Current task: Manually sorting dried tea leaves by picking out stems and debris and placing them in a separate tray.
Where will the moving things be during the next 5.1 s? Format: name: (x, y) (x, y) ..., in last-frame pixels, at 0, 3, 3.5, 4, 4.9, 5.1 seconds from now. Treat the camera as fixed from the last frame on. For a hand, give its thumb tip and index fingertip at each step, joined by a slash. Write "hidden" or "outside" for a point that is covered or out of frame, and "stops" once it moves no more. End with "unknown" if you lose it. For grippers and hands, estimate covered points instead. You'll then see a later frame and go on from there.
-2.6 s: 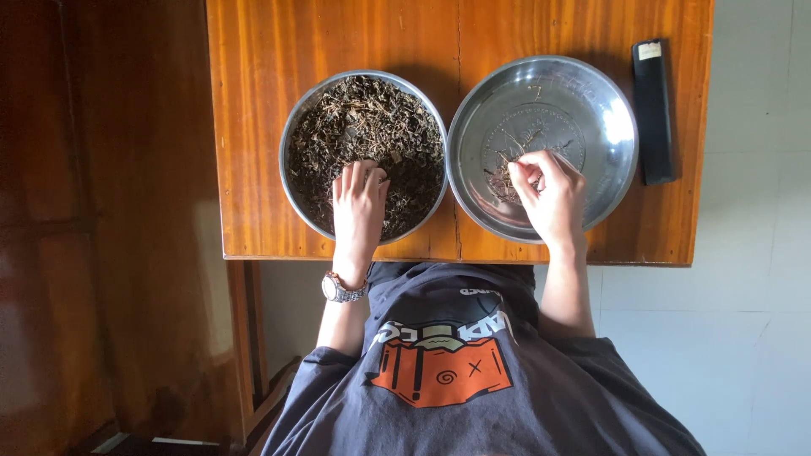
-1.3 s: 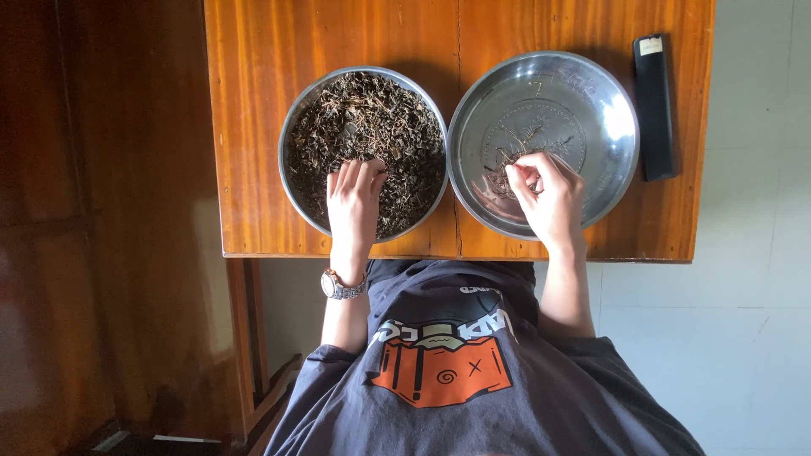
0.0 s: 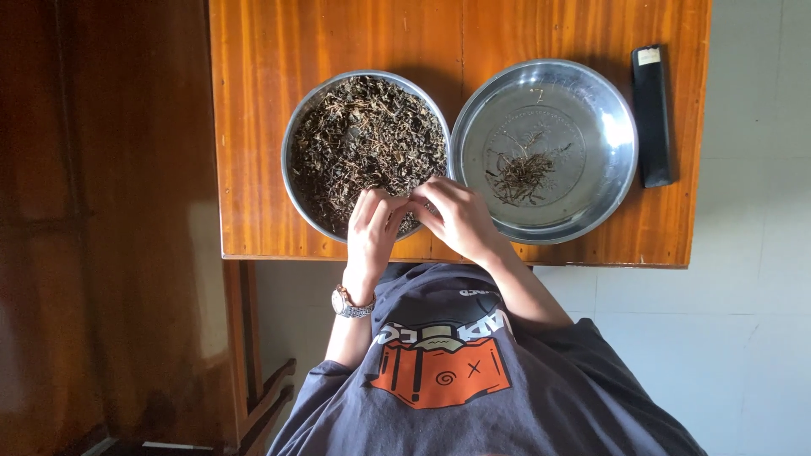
left hand: (409, 204)/(405, 202) (395, 150)/(390, 150) (369, 107)/(365, 94) (352, 146)/(342, 150) (367, 186)/(353, 173) (368, 196)/(357, 185)
right hand: (409, 203)/(415, 197) (462, 138)/(469, 136) (438, 115)/(440, 108) (451, 162)/(449, 154) (433, 169)/(431, 157) (430, 171)/(427, 158)

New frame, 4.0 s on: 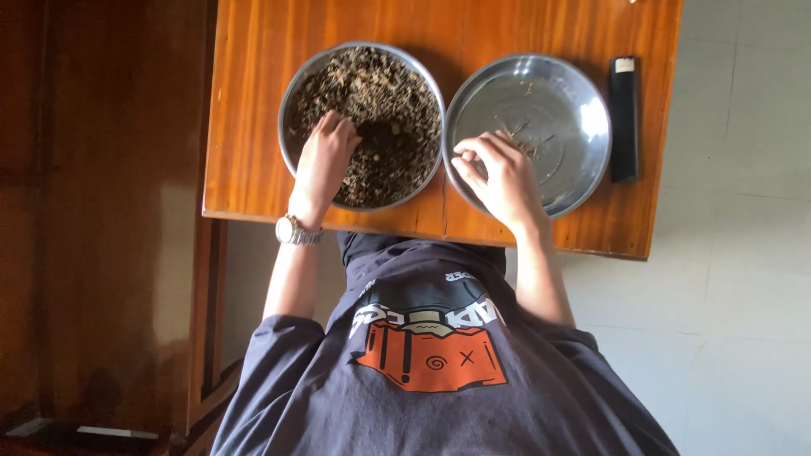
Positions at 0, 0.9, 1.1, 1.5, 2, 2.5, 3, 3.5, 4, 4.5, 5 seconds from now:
thin dried tea stem: hidden hidden hidden (366, 182) (370, 175) (382, 170) (390, 171) hidden hidden hidden hidden
left hand: (360, 139)/(349, 141) (372, 179)/(359, 166) (372, 189)/(362, 177) (367, 187)/(363, 181) (372, 180)/(364, 180) (378, 172)/(372, 170) (381, 171)/(380, 168) (350, 139)/(348, 132) (369, 147)/(361, 137) (374, 143)/(364, 146) (367, 143)/(366, 147)
right hand: (458, 160)/(457, 152) (440, 166)/(439, 154) (436, 167)/(435, 154) (435, 171)/(434, 159) (433, 171)/(432, 159) (410, 183)/(408, 164) (397, 178)/(400, 175) (429, 173)/(431, 169) stops

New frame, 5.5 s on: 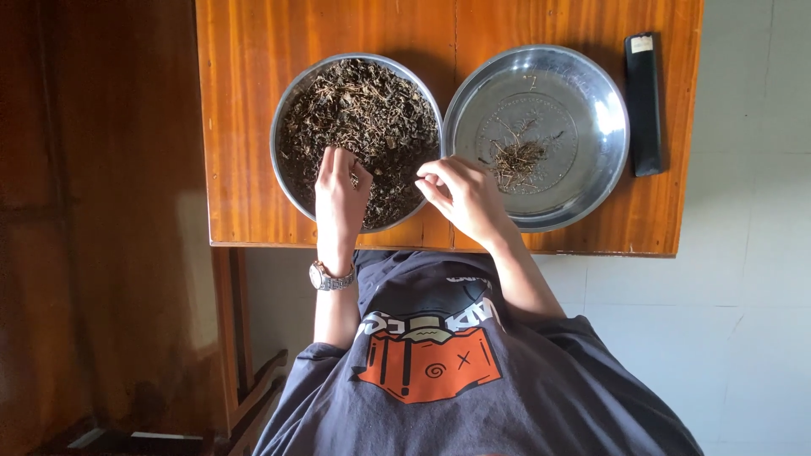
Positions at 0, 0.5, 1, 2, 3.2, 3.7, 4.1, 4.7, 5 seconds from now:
thin dried tea stem: (369, 177) (380, 172) (380, 175) (381, 177) (432, 177) (505, 147) hidden hidden hidden
left hand: (352, 170)/(356, 173) (376, 185)/(380, 184) (378, 179)/(376, 182) (376, 181)/(373, 183) (366, 179)/(364, 173) (381, 201)/(358, 176) (369, 195)/(362, 174) (370, 187)/(354, 183) (356, 180)/(344, 175)
right hand: (421, 181)/(419, 172) (384, 183)/(377, 172) (389, 176)/(382, 171) (381, 177)/(380, 168) (441, 168)/(439, 166) (508, 144)/(512, 145) (484, 152)/(487, 152) (477, 156)/(479, 155) (473, 159)/(475, 158)

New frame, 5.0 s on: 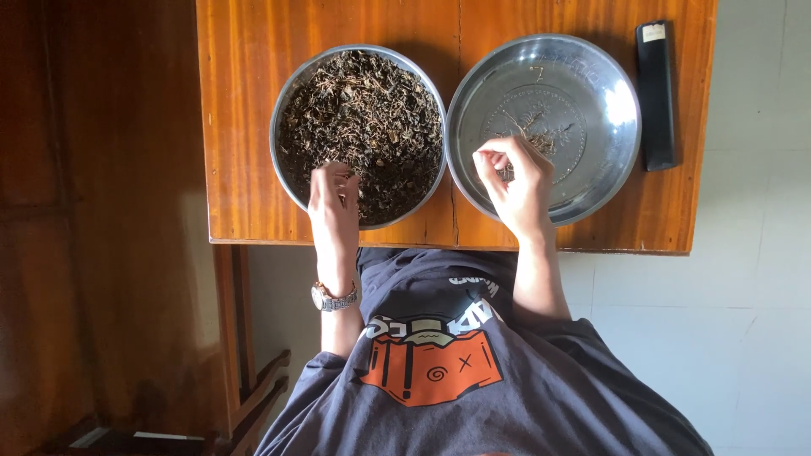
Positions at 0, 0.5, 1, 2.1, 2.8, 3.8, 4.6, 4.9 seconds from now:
thin dried tea stem: hidden hidden hidden hidden hidden (355, 154) (486, 148) (515, 135)
left hand: (358, 176)/(347, 171) (374, 205)/(355, 188) (369, 193)/(362, 185) (364, 176)/(350, 191) (356, 152)/(353, 145) (359, 156)/(355, 160) (398, 148)/(389, 135) (382, 156)/(377, 141)
right hand: (479, 152)/(481, 151) (474, 157)/(475, 156) (475, 157)/(475, 156) (472, 158)/(473, 158) (475, 156)/(474, 159) (451, 164)/(451, 160) (487, 152)/(486, 151) (521, 138)/(520, 135)

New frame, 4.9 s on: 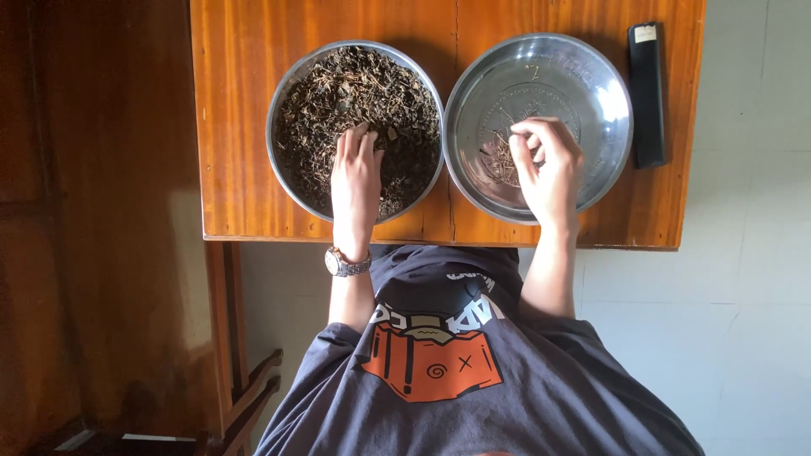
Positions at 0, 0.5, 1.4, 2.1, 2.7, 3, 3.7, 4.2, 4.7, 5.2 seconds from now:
thin dried tea stem: hidden hidden (367, 140) (375, 144) (414, 168) (387, 167) (386, 168) (410, 178) (522, 131) hidden
left hand: (378, 150)/(373, 135) (376, 148)/(370, 154) (366, 145)/(367, 138) (373, 146)/(370, 141) (409, 167)/(407, 166) (383, 168)/(379, 168) (382, 171)/(373, 170) (414, 180)/(403, 167) (386, 167)/(372, 139) (373, 159)/(368, 156)
right hand: (517, 132)/(515, 129) (494, 144)/(495, 137) (481, 149)/(485, 140) (474, 153)/(476, 146) (419, 169)/(411, 162) (395, 171)/(390, 166) (394, 169)/(388, 160) (416, 182)/(413, 176) (527, 133)/(530, 137) (502, 139)/(505, 138)

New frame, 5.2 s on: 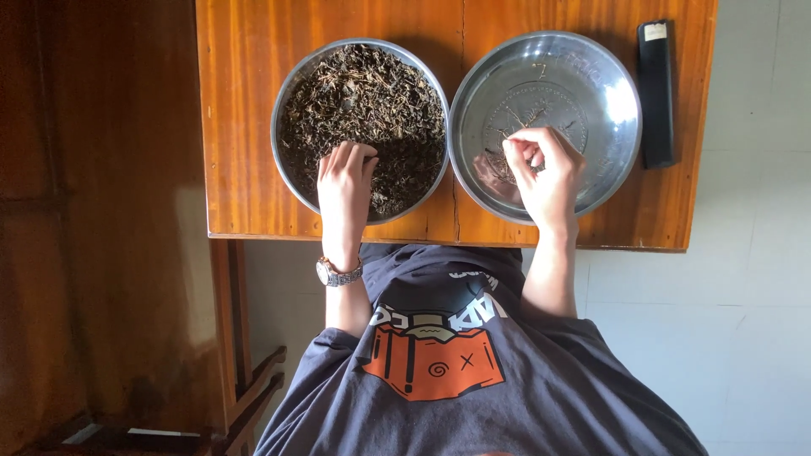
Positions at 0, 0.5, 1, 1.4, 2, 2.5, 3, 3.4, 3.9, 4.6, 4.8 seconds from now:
thin dried tea stem: hidden hidden hidden hidden (381, 141) (429, 163) (437, 164) (438, 165) (439, 175) (505, 154) (532, 145)
left hand: (378, 158)/(374, 155) (358, 145)/(353, 139) (365, 147)/(360, 137) (376, 144)/(372, 141) (375, 146)/(377, 150) (423, 170)/(427, 170) (427, 170)/(429, 172) (428, 170)/(431, 169) (427, 171)/(430, 171) (491, 158)/(489, 157) (495, 159)/(486, 161)
right hand: (509, 140)/(512, 139) (514, 140)/(514, 143) (514, 140)/(511, 145) (507, 141)/(506, 144) (452, 163)/(452, 156) (432, 165)/(435, 164) (438, 165)/(440, 165) (442, 164)/(442, 167) (444, 173)/(445, 176) (510, 152)/(514, 150) (537, 139)/(541, 141)

